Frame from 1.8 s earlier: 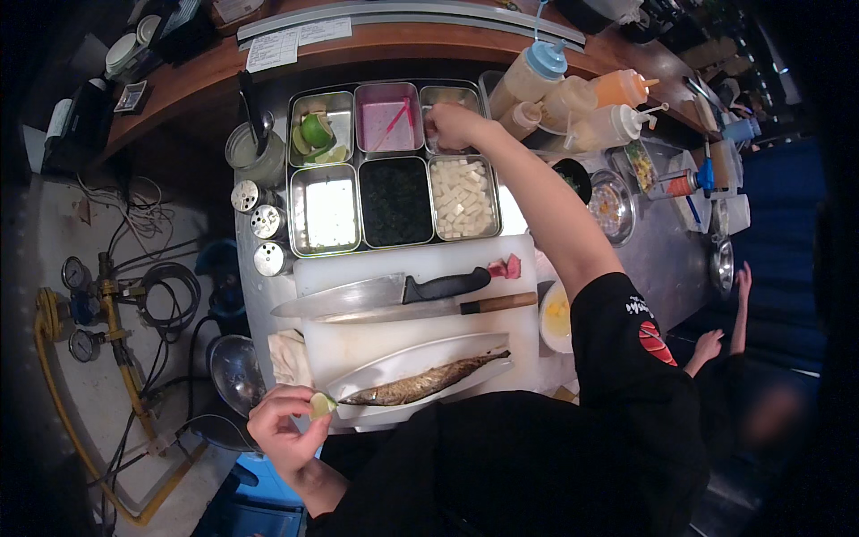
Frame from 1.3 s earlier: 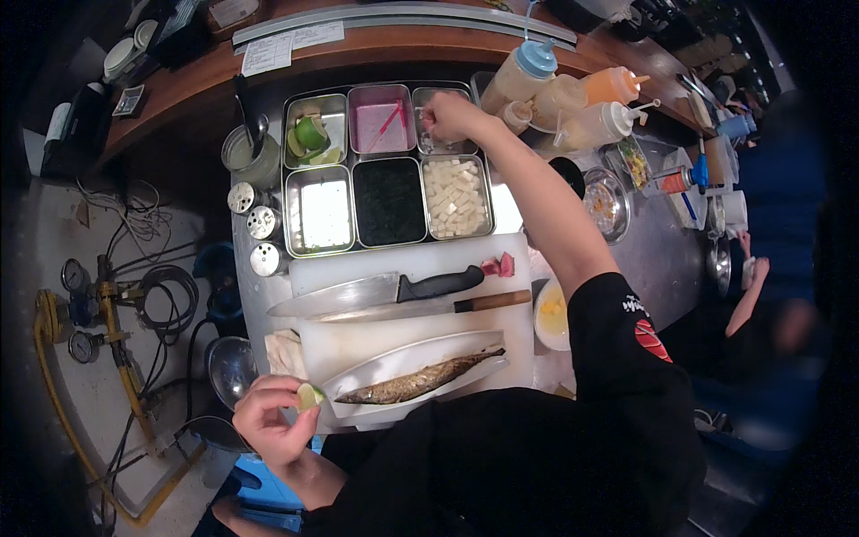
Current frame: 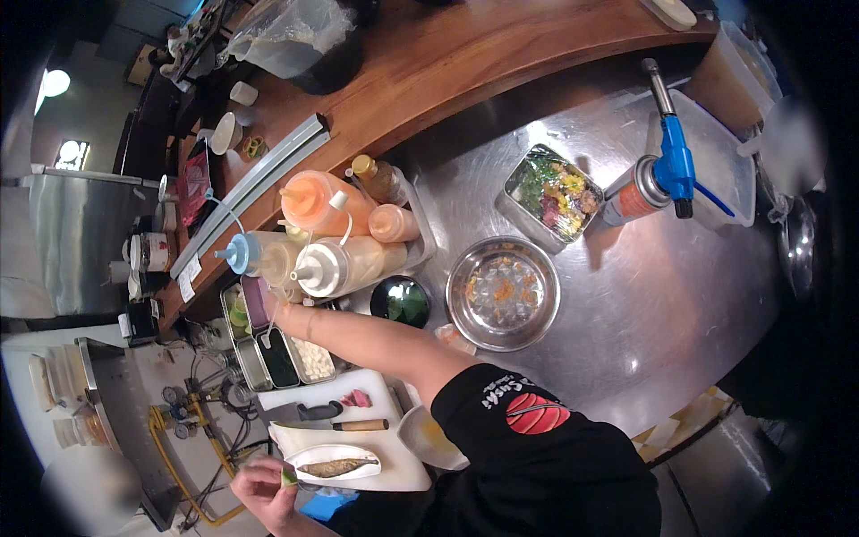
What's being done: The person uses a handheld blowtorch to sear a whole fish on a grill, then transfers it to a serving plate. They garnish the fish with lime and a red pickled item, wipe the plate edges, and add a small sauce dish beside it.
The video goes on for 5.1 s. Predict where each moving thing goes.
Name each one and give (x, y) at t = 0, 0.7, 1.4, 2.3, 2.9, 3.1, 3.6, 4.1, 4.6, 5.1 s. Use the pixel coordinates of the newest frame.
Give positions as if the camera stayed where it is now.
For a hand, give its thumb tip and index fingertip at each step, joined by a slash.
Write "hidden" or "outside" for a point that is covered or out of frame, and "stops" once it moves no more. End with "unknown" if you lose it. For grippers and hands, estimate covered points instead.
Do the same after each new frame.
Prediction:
lime wedge: (289, 477) (313, 514) outside (301, 532) (260, 481) (266, 474) (271, 476) (275, 491) (262, 493) (283, 490)
small labeled bottle of brown sauce: (380, 180) (405, 170) (481, 144) (621, 327) stops
small clump of white grated garnish: hidden hidden hidden hidden hidden hidden hidden (298, 263) (336, 412) (357, 430)
left hand: (292, 485)/(274, 476) (322, 519)/(310, 512) outside/(334, 533) (316, 531)/(304, 526) (275, 485)/(267, 477) (281, 476)/(276, 471) (288, 478)/(282, 473) (291, 493)/(281, 491) (277, 494)/(266, 490) (298, 490)/(287, 486)
right hand: (275, 314)/(279, 312) (380, 174)/(358, 148) (479, 84)/(488, 75) (292, 364)/(285, 345) (347, 226)/(335, 214) (354, 215)/(347, 199) (330, 213)/(331, 205) (302, 262)/(302, 256) (336, 416)/(334, 406) (383, 448)/(376, 446)

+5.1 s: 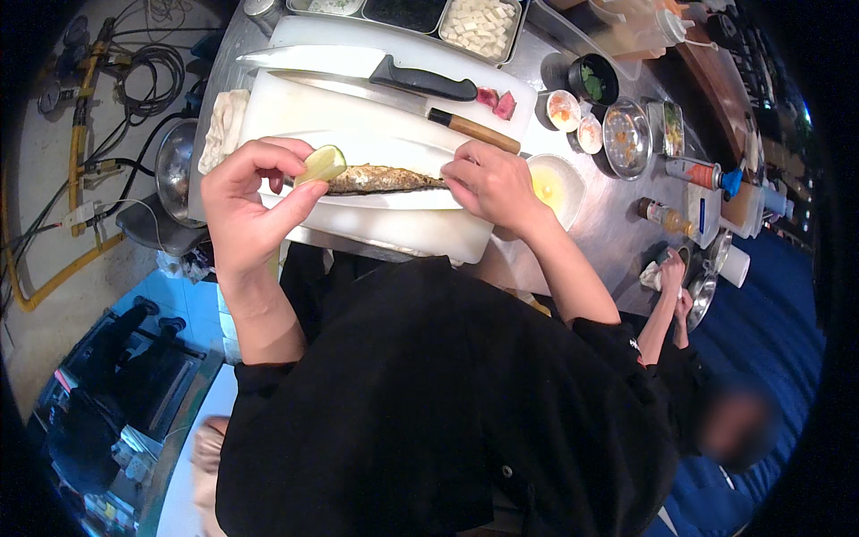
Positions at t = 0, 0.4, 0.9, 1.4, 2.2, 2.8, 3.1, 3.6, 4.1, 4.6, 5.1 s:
lime wedge: (322, 165) (433, 166) stops
off-white wiping cloth: (224, 129) (224, 129) (224, 129) (230, 125) (164, 236) (224, 201) (175, 153) (118, 188) (181, 157) (203, 160) (216, 213)
long knife with wooden handle: (405, 103) (405, 103) (405, 103) (405, 103) (393, 93) (302, 89) (214, 105) (365, 93) (375, 99) stops
small clump of white grated garnish: (482, 135) (468, 165) (471, 179) hidden hidden hidden hidden hidden hidden hidden hidden
left hand: (320, 189)/(301, 170) (415, 170)/(411, 159) (424, 171)/(426, 164) (223, 158)/(229, 125) (152, 250)/(153, 214) (219, 195)/(232, 161) (206, 109)/(203, 86) (126, 170)/(130, 141) (202, 171)/(189, 145) (224, 133)/(243, 128) (219, 118)/(235, 110)
right hand: (456, 182)/(454, 174) (477, 174)/(480, 155) (456, 181)/(457, 164) (395, 164)/(390, 125) (472, 121)/(471, 112) (400, 163)/(404, 135) (303, 181)/(301, 151) (445, 124)/(446, 105) (470, 165)/(482, 125) (406, 290)/(419, 260) (458, 205)/(438, 195)

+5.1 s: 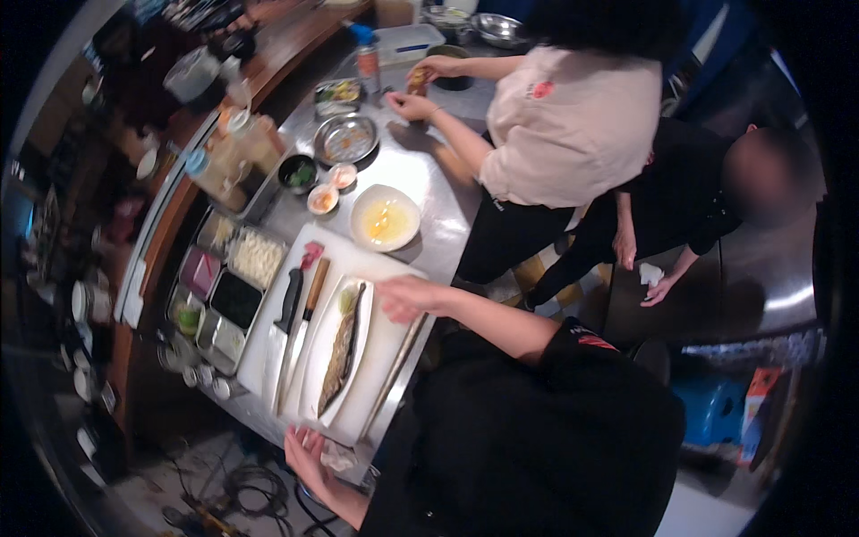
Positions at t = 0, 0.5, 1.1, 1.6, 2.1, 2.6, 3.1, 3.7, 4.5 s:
white paper towel roll: outside outside outside outside (448, 11) outside outside outside outside
left hand: (285, 433)/(289, 425) (454, 336)/(453, 324) (466, 300)/(456, 310) (603, 112)/(588, 104) (455, 13)/outside outside outside outside outside
right hand: (378, 287)/(380, 299) (495, 304)/(502, 305) (573, 273)/(574, 272) (601, 187)/(599, 180) (578, 102)/(576, 101) outside outside outside outside

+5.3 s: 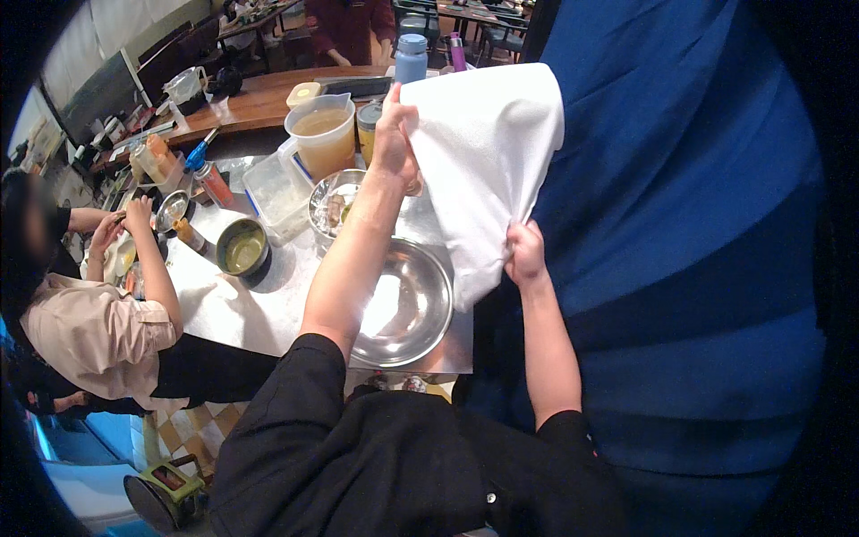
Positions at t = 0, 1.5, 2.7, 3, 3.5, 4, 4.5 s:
white paper towel roll: (481, 107) (424, 202) stops
white paper towel sheet: (486, 242) (259, 453) (100, 388) (112, 342) (119, 255) stops
left hand: (411, 98)/(403, 81) (291, 508)/(240, 469) (94, 409)/(90, 393) (76, 348)/(73, 327) (96, 275)/(95, 242) (104, 274)/(106, 246) (104, 275)/(107, 250)
right hand: (504, 224)/(488, 206) (266, 498)/(265, 494) (100, 387)/(99, 385) (110, 332)/(112, 339) (115, 254)/(122, 251) stops

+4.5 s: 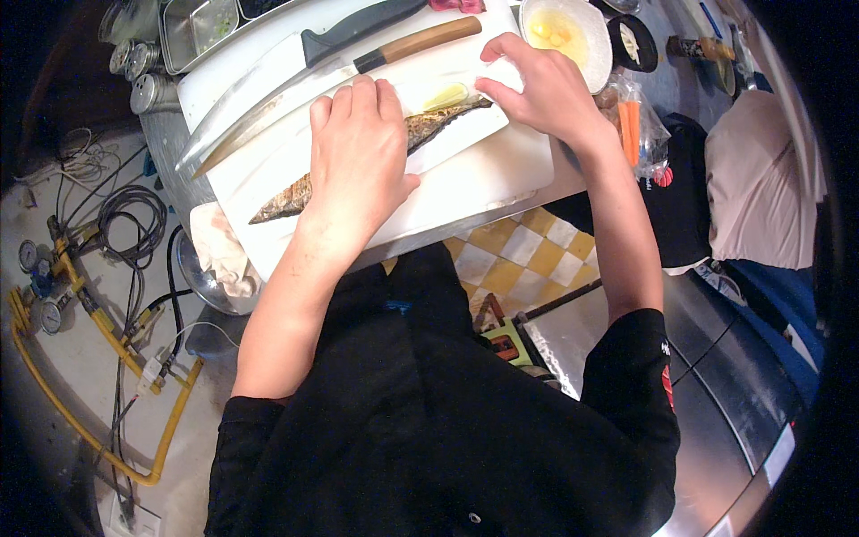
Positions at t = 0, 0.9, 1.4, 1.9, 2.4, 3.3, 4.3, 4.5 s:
white paper towel sheet: (501, 75) (501, 68) (551, 60) (552, 108) (561, 155) (262, 178) (308, 94) (345, 87)
left hand: (403, 169)/(387, 85) (402, 174)/(383, 88) (402, 170)/(385, 91) (403, 168)/(385, 95) (381, 196)/(322, 90) (280, 213)/(176, 172) (301, 219)/(173, 184) (302, 217)/(175, 182)
right hand: (486, 82)/(494, 60) (478, 76)/(490, 57) (523, 71)/(535, 56) (537, 109)/(554, 100) (544, 158)/(558, 135) (270, 168)/(254, 167) (324, 94)/(298, 73) (352, 97)/(328, 74)

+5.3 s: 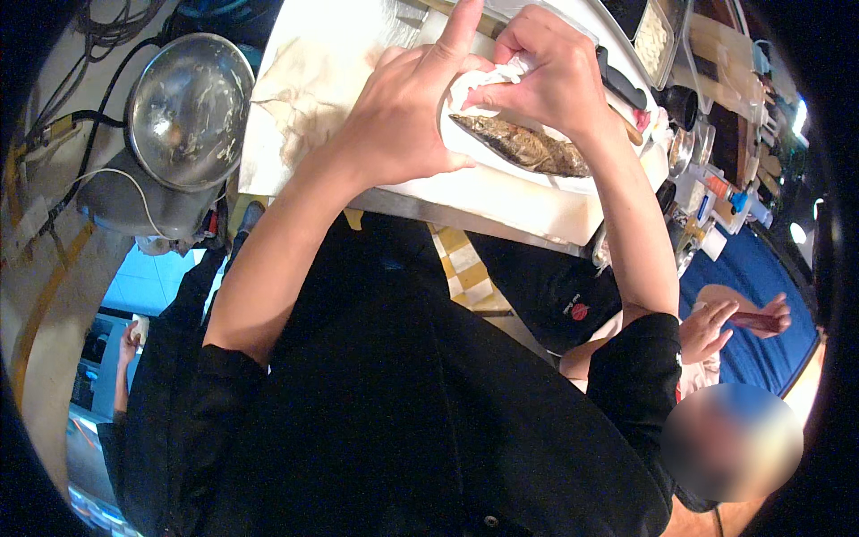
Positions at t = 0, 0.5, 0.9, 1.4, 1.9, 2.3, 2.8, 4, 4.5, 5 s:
white paper towel sheet: (486, 78) (477, 78) (474, 72) (474, 71) (677, 160) (534, 212) (290, 211) hidden hidden hidden
left hand: (467, 150)/outside (469, 151)/outside (470, 152)/outside (468, 149)/outside (457, 149)/outside (435, 150)/outside (299, 204)/(312, 141) (226, 207)/(214, 194) (232, 271)/(192, 253) (450, 172)/(518, 63)
right hand: (472, 93)/(513, 60) (456, 100)/(516, 57) (454, 97)/(510, 57) (462, 93)/(500, 54) (663, 144)/(678, 149) (526, 189)/(537, 202) (323, 264)/(337, 223) (674, 57)/(681, 49) outside outside

